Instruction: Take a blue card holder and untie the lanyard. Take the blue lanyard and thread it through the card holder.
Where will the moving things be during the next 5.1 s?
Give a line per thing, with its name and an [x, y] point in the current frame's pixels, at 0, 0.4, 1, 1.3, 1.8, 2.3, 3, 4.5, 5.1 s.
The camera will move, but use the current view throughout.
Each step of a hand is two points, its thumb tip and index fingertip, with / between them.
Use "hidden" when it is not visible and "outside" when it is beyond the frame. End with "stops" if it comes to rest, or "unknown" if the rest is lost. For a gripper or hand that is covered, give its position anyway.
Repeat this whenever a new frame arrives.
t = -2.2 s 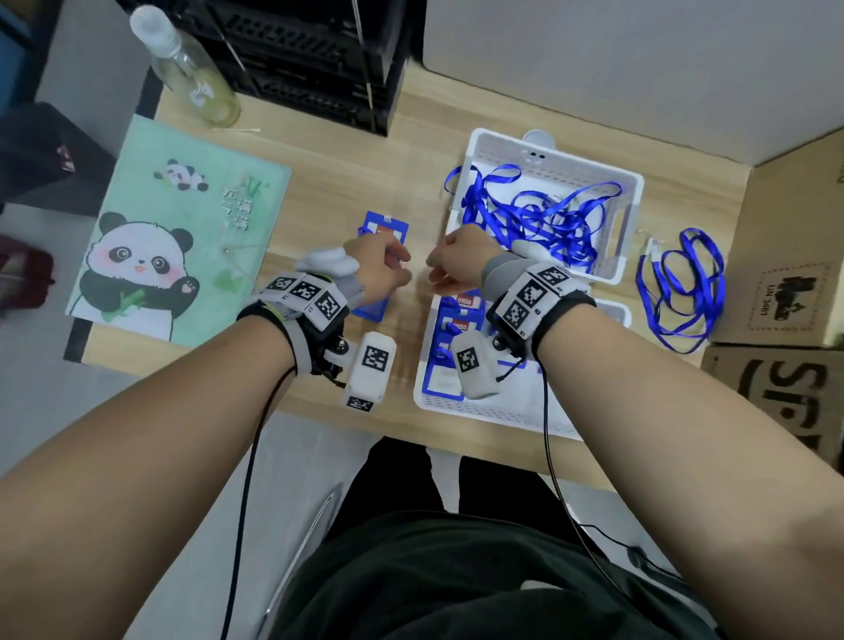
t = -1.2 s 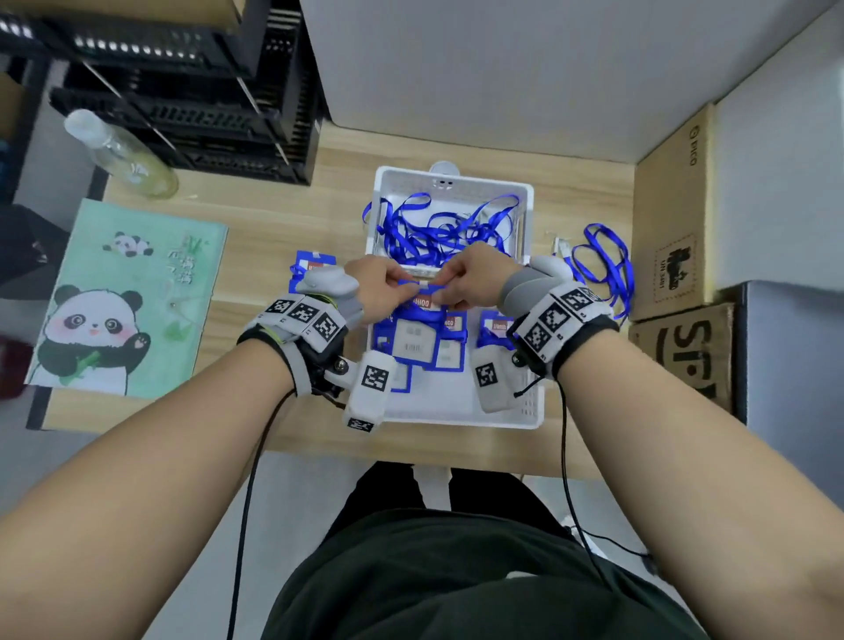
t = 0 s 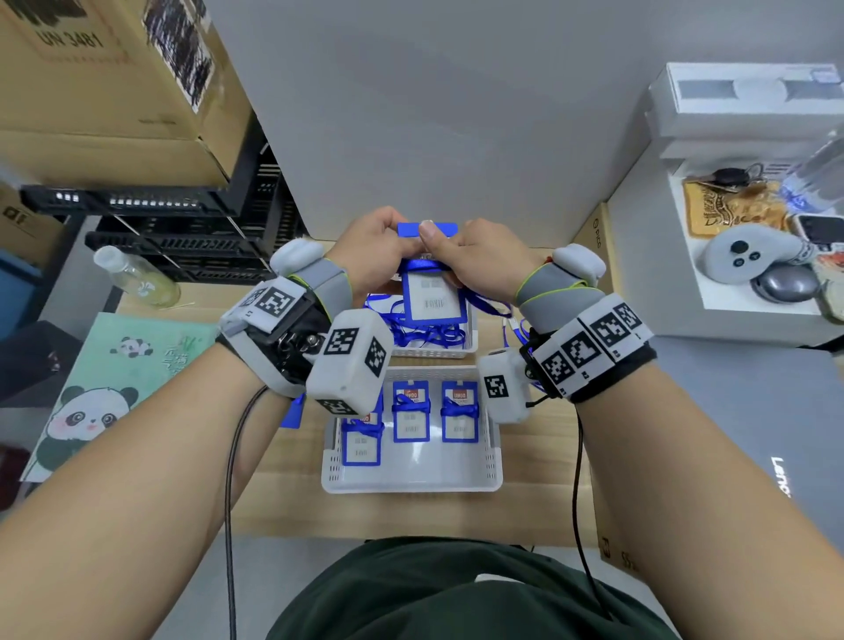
blue card holder: [431, 277] [425, 260] [411, 250] [418, 254] [391, 280] [392, 274] [397, 266] [401, 319] [369, 331]
blue lanyard: [433, 268] [411, 264] [441, 293] [465, 318] [456, 338] [486, 339] [494, 331] [521, 355] [551, 339]
left hand: [426, 242]/[413, 238] [419, 227]/[405, 222] [403, 214]/[391, 210] [420, 221]/[420, 214] [414, 254]/[426, 250] [431, 250]/[413, 254] [438, 231]/[414, 245] [433, 293]/[419, 299] [392, 284]/[374, 306]
right hand: [424, 224]/[466, 280] [430, 220]/[446, 277] [448, 264]/[465, 306] [454, 302]/[474, 329] [446, 256]/[449, 277] [446, 230]/[440, 262] [449, 221]/[444, 251] [523, 330]/[515, 332] [441, 301]/[440, 309]

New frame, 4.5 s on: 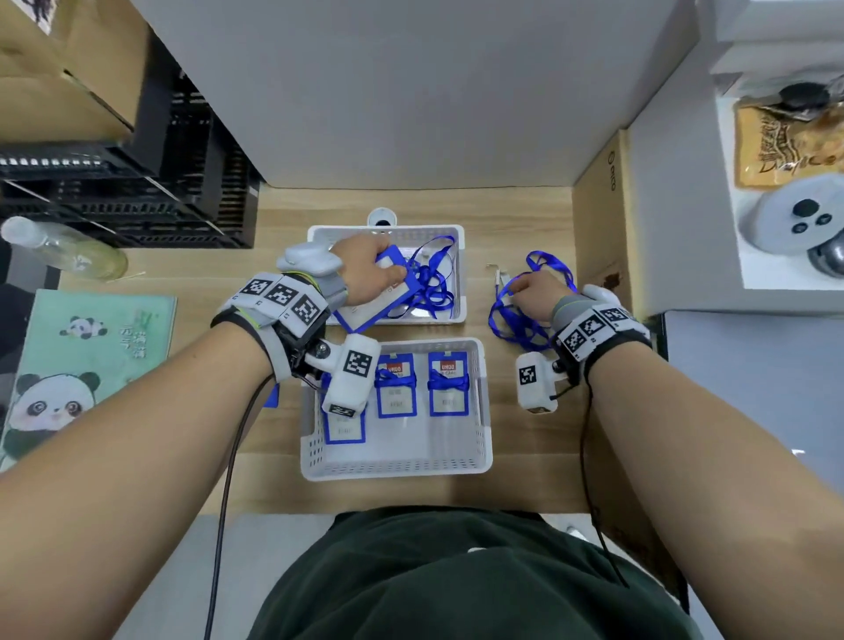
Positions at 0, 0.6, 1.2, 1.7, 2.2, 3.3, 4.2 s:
blue card holder: [373, 294] [340, 302] [322, 308] [323, 294] [334, 272] [332, 282] [350, 284]
blue lanyard: [517, 314] [545, 307] stops
blue lanyard with white clip: hidden hidden [387, 284] [364, 253] [368, 240] [381, 152] [461, 284]
left hand: [407, 267]/[391, 273] [361, 253]/[342, 278] [339, 262]/[326, 284] [343, 244]/[349, 230] [355, 208]/[367, 225] [364, 211]/[360, 222] [410, 183]/[392, 224]
right hand: [517, 298]/[508, 298] [422, 266]/[422, 273] [396, 273]/[400, 281] [378, 225]/[368, 232] [371, 192]/[379, 195] [455, 70]/[459, 31] [403, 226]/[414, 202]

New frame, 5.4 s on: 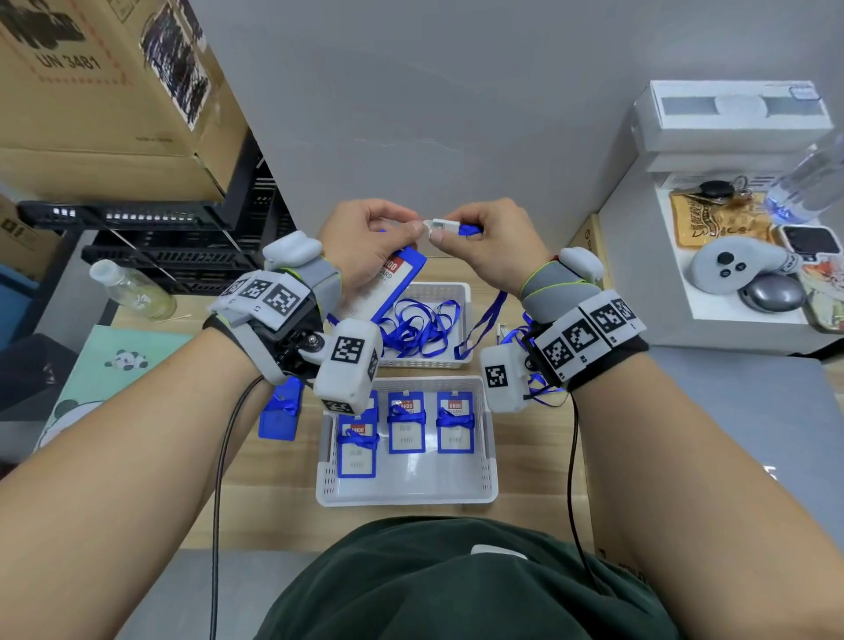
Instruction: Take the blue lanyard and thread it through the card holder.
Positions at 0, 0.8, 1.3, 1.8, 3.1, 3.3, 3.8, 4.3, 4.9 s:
blue card holder: [384, 286] [389, 273] [391, 275] [392, 276] [386, 282] [386, 281] [385, 275] [391, 267] [405, 236]
blue lanyard with white clip: [489, 310] [488, 313] [497, 309] [493, 311] [482, 312] [478, 309] [465, 302] [457, 298] [419, 289]
left hand: [423, 222]/[418, 221] [398, 232]/[400, 249] [410, 236]/[416, 246] [411, 236]/[416, 244] [406, 242]/[408, 247] [408, 242]/[403, 255] [404, 238]/[400, 255] [404, 226]/[387, 263] [399, 208]/[403, 227]
right hand: [427, 231]/[436, 241] [428, 228]/[431, 245] [440, 234]/[442, 238] [438, 247]/[435, 261] [428, 260]/[429, 268] [431, 250]/[431, 268] [432, 248]/[432, 267] [434, 232]/[435, 256] [405, 246]/[408, 226]

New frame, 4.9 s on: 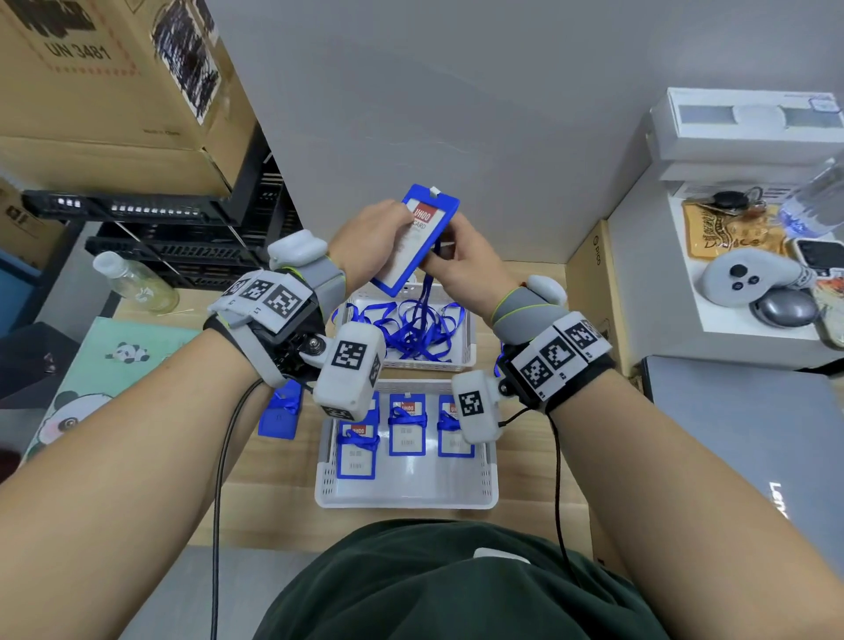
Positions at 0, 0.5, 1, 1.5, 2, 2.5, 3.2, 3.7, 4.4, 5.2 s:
blue card holder: [414, 239] [401, 214] [397, 229] [408, 291] [428, 291] [436, 258] [410, 221] [389, 265] [433, 277] [411, 228]
blue lanyard with white clip: [426, 293] [433, 285] [438, 314] [429, 272] [447, 276] [441, 268] [415, 227] [411, 258] [438, 274] [412, 227]
left hand: [409, 211]/[412, 230] [389, 183]/[383, 201] [418, 224]/[402, 206] [427, 307]/[404, 284] [445, 315]/[418, 249] [455, 261]/[445, 250] [421, 220]/[407, 210] [408, 276]/[403, 234] [453, 285]/[460, 244] [423, 224]/[411, 220]
right hand: [413, 249]/[416, 228] [424, 238]/[408, 253] [405, 249]/[399, 285] [413, 260]/[428, 259] [428, 239]/[449, 254] [457, 279]/[461, 283] [413, 258]/[409, 279] [410, 251]/[424, 269] [450, 256]/[455, 266] [414, 271]/[408, 278]

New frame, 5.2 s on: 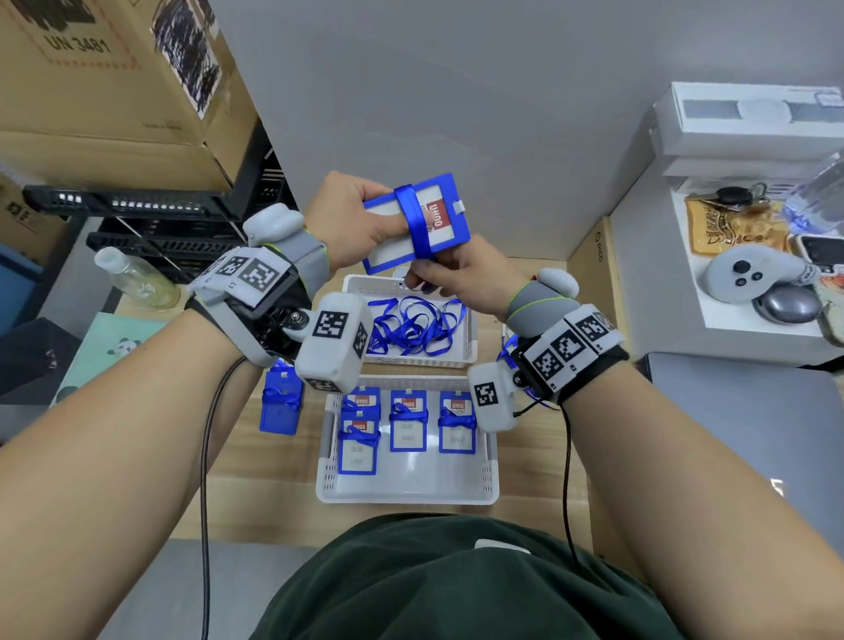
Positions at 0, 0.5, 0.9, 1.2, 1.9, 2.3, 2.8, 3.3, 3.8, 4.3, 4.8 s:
blue card holder: [413, 223] [383, 237] [405, 245] [411, 243] [420, 248] [412, 250] [410, 246] [416, 249] [415, 249] [414, 275] [382, 286]
blue lanyard with white clip: [414, 222] [392, 236] [414, 228] [418, 220] [424, 236] [423, 234] [421, 227] [424, 250] [422, 250] [426, 275] [395, 281]
left hand: [425, 219]/[413, 214] [398, 230]/[379, 231] [416, 236]/[407, 251] [434, 229]/[440, 242] [411, 244]/[432, 231] [426, 242]/[422, 234] [425, 228]/[421, 221] [427, 239]/[421, 225] [428, 240]/[418, 228] [428, 262]/[428, 247] [374, 257]/[388, 256]
right hand: [416, 266]/[410, 274] [408, 249]/[412, 265] [409, 239]/[422, 253] [414, 255]/[429, 259] [433, 247]/[441, 255] [425, 261]/[434, 251] [428, 244]/[429, 232] [431, 235]/[437, 228] [427, 244]/[433, 238] [438, 245]/[446, 246] [415, 241]/[424, 248]

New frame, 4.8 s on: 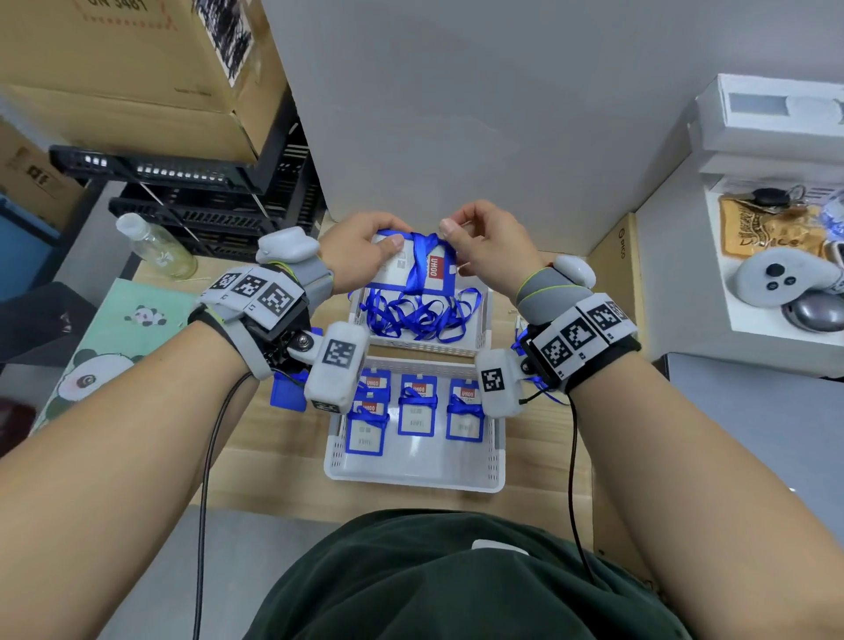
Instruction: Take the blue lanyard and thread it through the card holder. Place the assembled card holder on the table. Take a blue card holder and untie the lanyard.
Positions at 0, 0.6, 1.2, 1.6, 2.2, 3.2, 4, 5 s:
blue card holder: [413, 264] [291, 303] [265, 388] [271, 392] hidden [288, 418] stops
blue lanyard with white clip: [419, 263] [294, 300] [270, 383] [274, 387] hidden hidden [300, 406] [300, 406]
blue card holder: [367, 428] [367, 428] [367, 428] [367, 428] [367, 428] [419, 327] [461, 244] [431, 253]
blue lanyard: [368, 418] [368, 418] [368, 418] [368, 418] [368, 418] [422, 318] [446, 244] [444, 342]
left hand: [400, 236]/[414, 237] [286, 315]/[296, 315] [261, 402]/[268, 383] [269, 399]/[266, 379] [336, 386]/[325, 376] [414, 289]/[407, 298] [449, 193]/[439, 202] [449, 205]/[456, 212]
right hand: [442, 223]/[451, 231] [340, 281]/[341, 287] [299, 366]/[297, 368] [304, 375]/[308, 375] [365, 380]/[372, 385] [445, 296]/[445, 296] [461, 208]/[485, 269] [481, 204]/[457, 218]

